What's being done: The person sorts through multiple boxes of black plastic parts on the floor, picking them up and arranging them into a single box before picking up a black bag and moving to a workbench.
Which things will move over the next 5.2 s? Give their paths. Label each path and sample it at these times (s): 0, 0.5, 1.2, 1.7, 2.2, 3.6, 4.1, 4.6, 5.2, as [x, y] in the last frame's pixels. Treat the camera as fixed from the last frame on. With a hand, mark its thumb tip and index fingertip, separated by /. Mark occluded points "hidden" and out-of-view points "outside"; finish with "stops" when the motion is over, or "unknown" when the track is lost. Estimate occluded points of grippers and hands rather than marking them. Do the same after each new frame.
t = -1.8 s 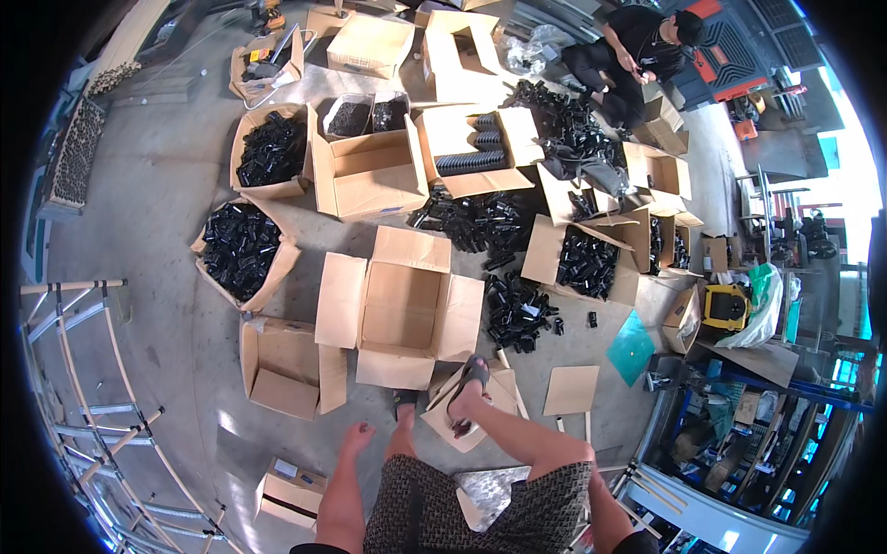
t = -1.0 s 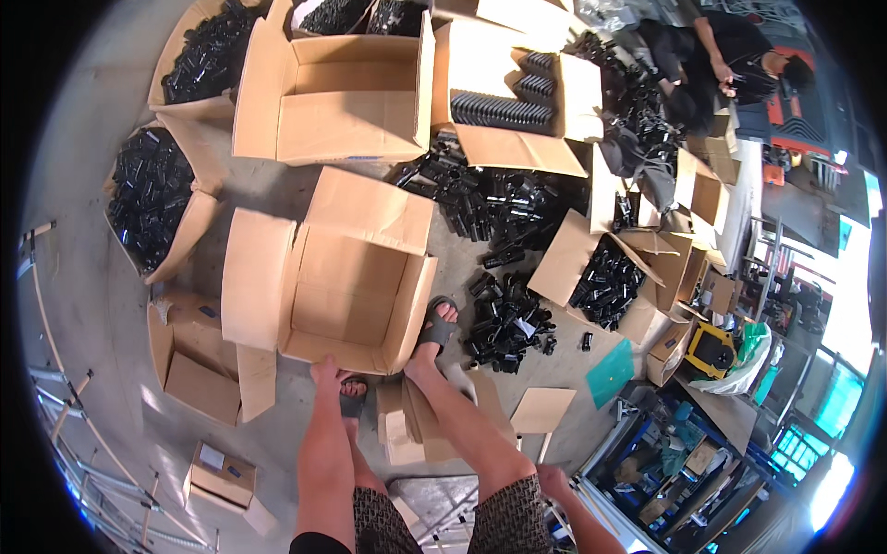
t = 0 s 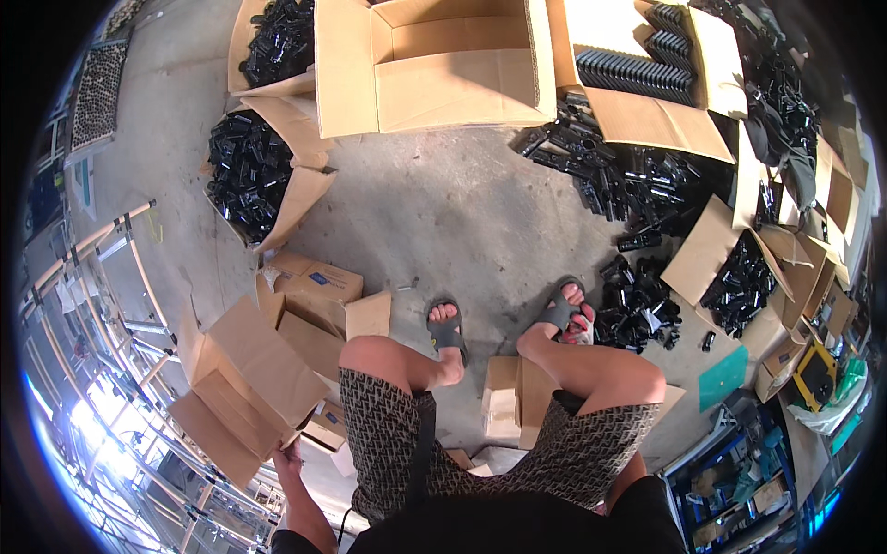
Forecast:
empty cardboard box with four open flaps: [249, 388] [284, 399] stops
large empty DND Korea cardboard box: [443, 58] [443, 58] [421, 76] [397, 62] [683, 11] [685, 41] stops
cardboard box full of black parts: [277, 44] [277, 44] [277, 44] [277, 44] [277, 44] [313, 57] [414, 135] [418, 179] [432, 193]
left hand: [275, 438]/[282, 431] [288, 237]/[288, 232] [318, 133]/[314, 125] [253, 164]/[251, 148] [597, 28]/[585, 6] [315, 128]/[309, 123] [412, 233]/[410, 231] [410, 283]/[399, 276] [528, 285]/[526, 260]
right hand: [536, 355]/[543, 353] [516, 347]/[524, 344] [532, 365]/[529, 360] [522, 359]/[520, 353] [521, 329]/[524, 337] [548, 315]/[538, 319] [546, 344]/[537, 346] [525, 410]/[521, 411] [518, 407]/[518, 408]

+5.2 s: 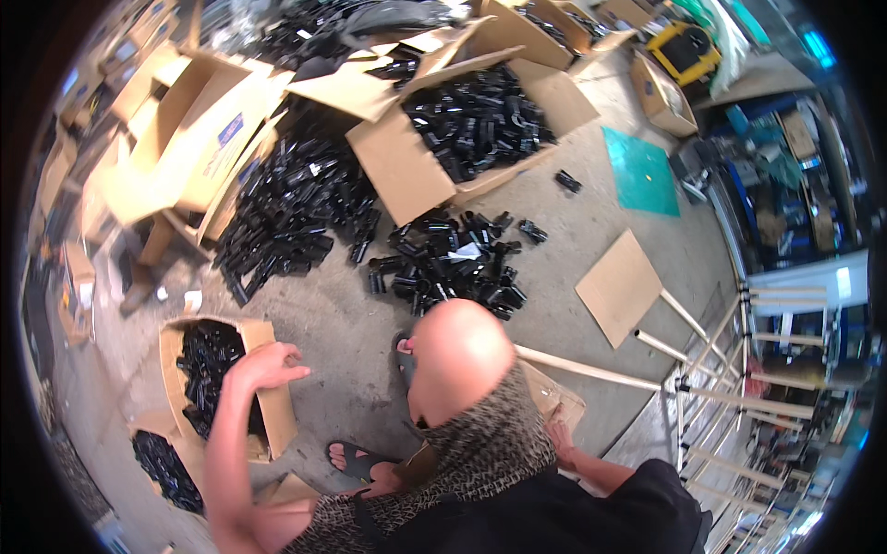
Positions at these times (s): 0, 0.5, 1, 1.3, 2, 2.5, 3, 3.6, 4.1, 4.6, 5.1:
white paper scrap: [466, 252] [466, 252] [466, 252] [466, 252] [466, 252] [466, 252] [466, 252] [475, 270] [475, 273] [489, 258] [467, 283]
handful of black plastic parts: hidden hidden [480, 312] [489, 304] [324, 357] [195, 400] hidden hidden hidden hidden hidden
handful of black plastic parts: hidden hidden hidden hidden hidden hidden [380, 273] [413, 276] [413, 278] [414, 287] [282, 380]
handful of black plastic parts: hidden hidden hidden hidden hidden hidden [467, 233] [479, 244] [481, 240] [492, 233] [450, 248]
left hand: [304, 373]/[295, 359] [443, 363]/[437, 352] [448, 331]/[443, 323] [461, 312]/[460, 310] [310, 371]/[311, 348] [204, 396]/[225, 357] [424, 305]/[376, 254] [443, 292]/[407, 262] [444, 296]/[409, 263] [422, 305]/[396, 280] [287, 387]/[272, 366]
right hand: [532, 443]/[537, 442] [520, 317]/[533, 296] [494, 315]/[504, 272] [502, 309]/[514, 270] [343, 382]/[306, 339] [488, 243]/[499, 230] [458, 259]/[477, 217] [477, 266]/[486, 231] [469, 256]/[491, 231] [480, 247]/[496, 231] [447, 261]/[451, 243]

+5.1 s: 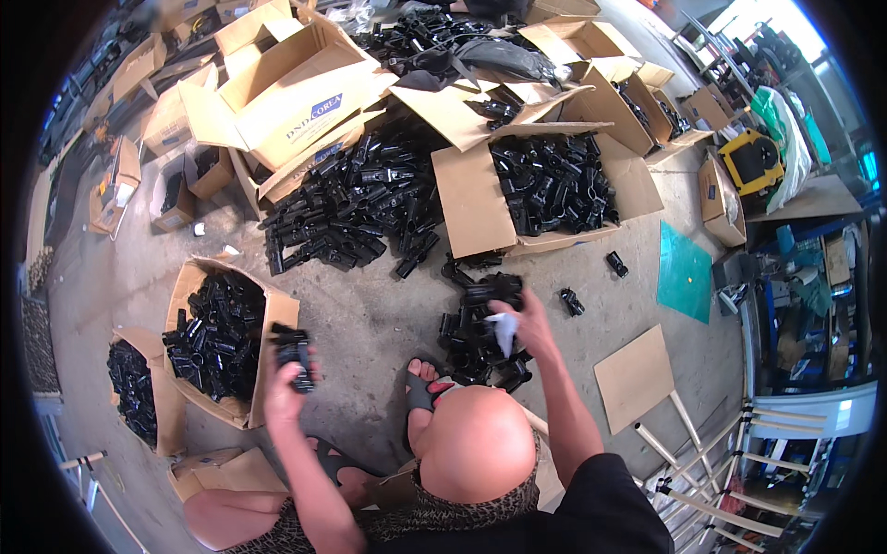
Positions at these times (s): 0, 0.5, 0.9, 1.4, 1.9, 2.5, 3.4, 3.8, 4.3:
white paper scrap: [503, 331] [292, 344] [397, 253] stops
handful of black plastic parts: [292, 357] [144, 372] hidden hidden hidden hidden hidden hidden hidden
handful of black plastic parts: hidden hidden [466, 295] [470, 297] [474, 310] [485, 331] [476, 344] [230, 341] hidden
left hand: [296, 366]/[288, 341] [160, 364]/[139, 369] [441, 326]/[426, 274] [472, 343]/[455, 293] [472, 348]/[455, 301] [478, 357]/[468, 315] [462, 357]/[463, 332] [219, 366]/[213, 318] [327, 322]/[324, 288]
right hand: [492, 305]/[500, 289] [307, 332]/[308, 292] [464, 291]/[489, 253] [478, 305]/[492, 274] [485, 316]/[489, 292] [495, 355]/[493, 322] [482, 366]/[483, 332] [255, 384]/[240, 328] [556, 295]/[566, 287]

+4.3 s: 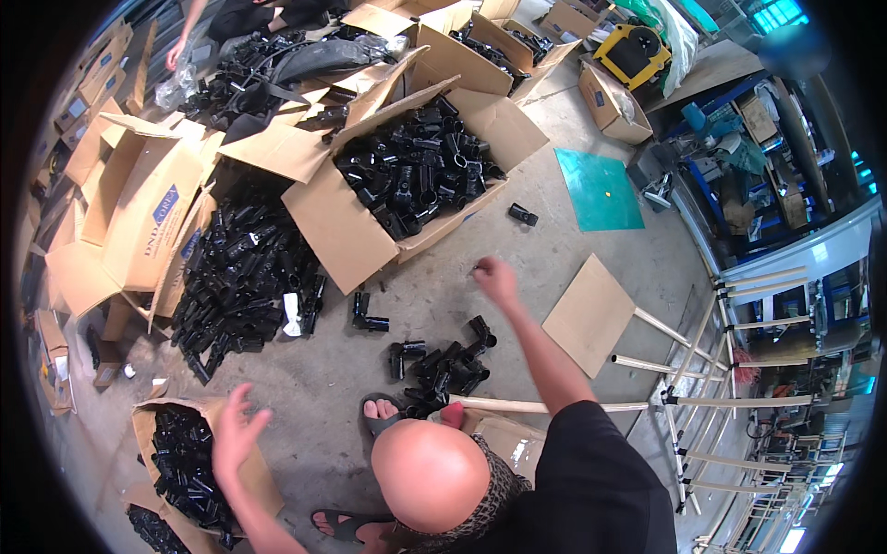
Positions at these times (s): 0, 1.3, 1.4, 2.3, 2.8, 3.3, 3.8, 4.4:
few black plastic connectors: [482, 274] [515, 252] [514, 261] [165, 547] hidden hidden hidden hidden
few black plastic elbow connectors: [366, 314] [360, 403] [375, 390] [337, 395] [342, 410] [386, 404] [405, 347] [241, 438]
handful of black plastic parts: [467, 357] [467, 357] [467, 357] [467, 357] [467, 357] [467, 357] [474, 345] [477, 326]
left hand: [264, 416]/[245, 384] [379, 396]/[375, 403] [393, 388]/[388, 386] [347, 382]/[345, 380] [360, 398]/[358, 396] [401, 405]/[386, 379] [411, 366]/[404, 336] [263, 440]/[241, 427]
right hand: [472, 277]/[479, 264] [510, 256]/[518, 248] [510, 264]/[516, 255] [152, 530]/[154, 522] [263, 339]/[265, 319] [484, 360]/[500, 319] [470, 350]/[496, 326] [479, 325]/[490, 310]

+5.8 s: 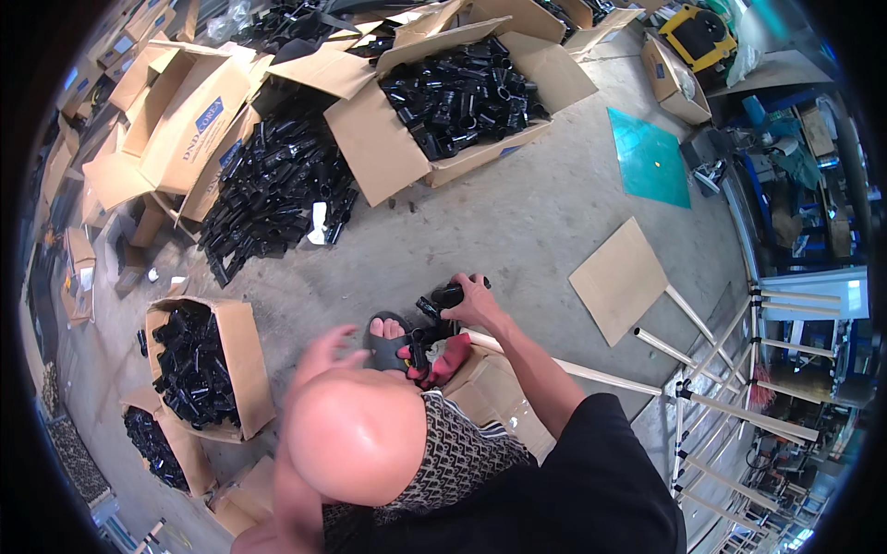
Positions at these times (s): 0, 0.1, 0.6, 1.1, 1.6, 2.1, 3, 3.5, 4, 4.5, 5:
handful of black plastic parts: [445, 299] [455, 299] [461, 295] [455, 287] [328, 259] [186, 367] hidden hidden hidden hidden hidden
pair of black plastic connectors: [143, 342] [143, 342] [143, 342] [143, 342] [143, 342] [143, 342] [149, 341] [158, 333] [140, 356] hidden hidden
left hand: [357, 352]/[349, 329] [425, 347]/[420, 322] [461, 339]/[448, 335] [465, 327]/[455, 322] [367, 302]/[352, 296] [202, 384]/[200, 382] [154, 342]/[153, 341] [168, 334]/[163, 334] [153, 360]/[144, 353] [206, 386]/[179, 375] [301, 497]/[279, 503]
right hand: [449, 315]/[457, 281] [456, 309]/[466, 285] [452, 297]/[461, 280] [463, 278]/[466, 260] [347, 244]/[330, 224] [189, 349]/[182, 334] [214, 327]/[214, 325] [216, 327]/[214, 326] [212, 336]/[213, 332] [214, 343]/[209, 338] [269, 253]/[272, 251]

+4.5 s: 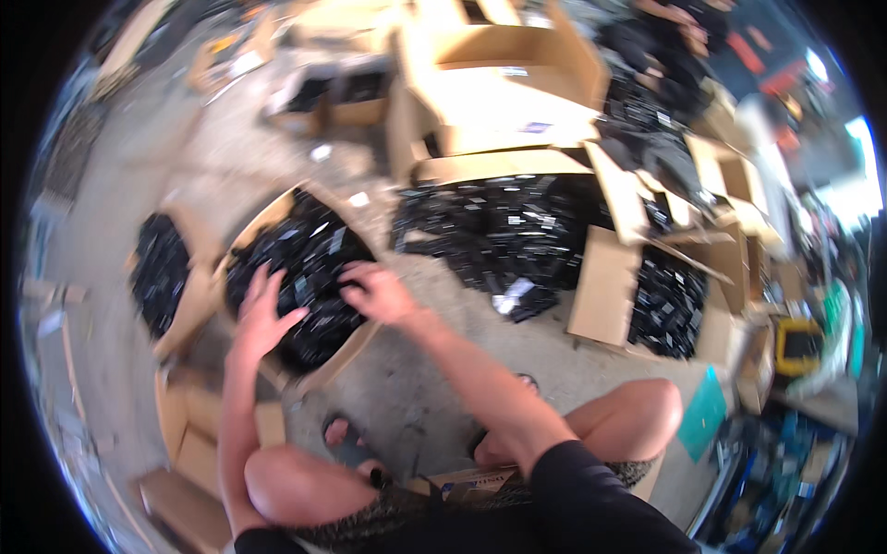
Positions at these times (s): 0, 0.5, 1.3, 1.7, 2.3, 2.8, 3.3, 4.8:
cardboard box full of black parts: [302, 284] [302, 284] [315, 285] [318, 282] [318, 280] [247, 377] [230, 378] [185, 307]
empty cardboard box with torn corner: [208, 429] [208, 429] [241, 445] [232, 437] [232, 437] [232, 437] [232, 437] [273, 468]
left hand: [301, 314]/[279, 272] [277, 457]/[248, 442] [310, 403]/[268, 395] [253, 326]/[255, 335] [263, 341]/[267, 346] [232, 439]/[224, 436] [258, 434]/[263, 419] [356, 433]/[341, 412]
right hand: [351, 293]/[347, 280] [471, 281]/[469, 279] [376, 309]/[389, 304] [416, 258]/[420, 262] [387, 254]/[402, 247] [299, 354]/[311, 333] [286, 377]/[303, 347] [549, 284]/[553, 284]

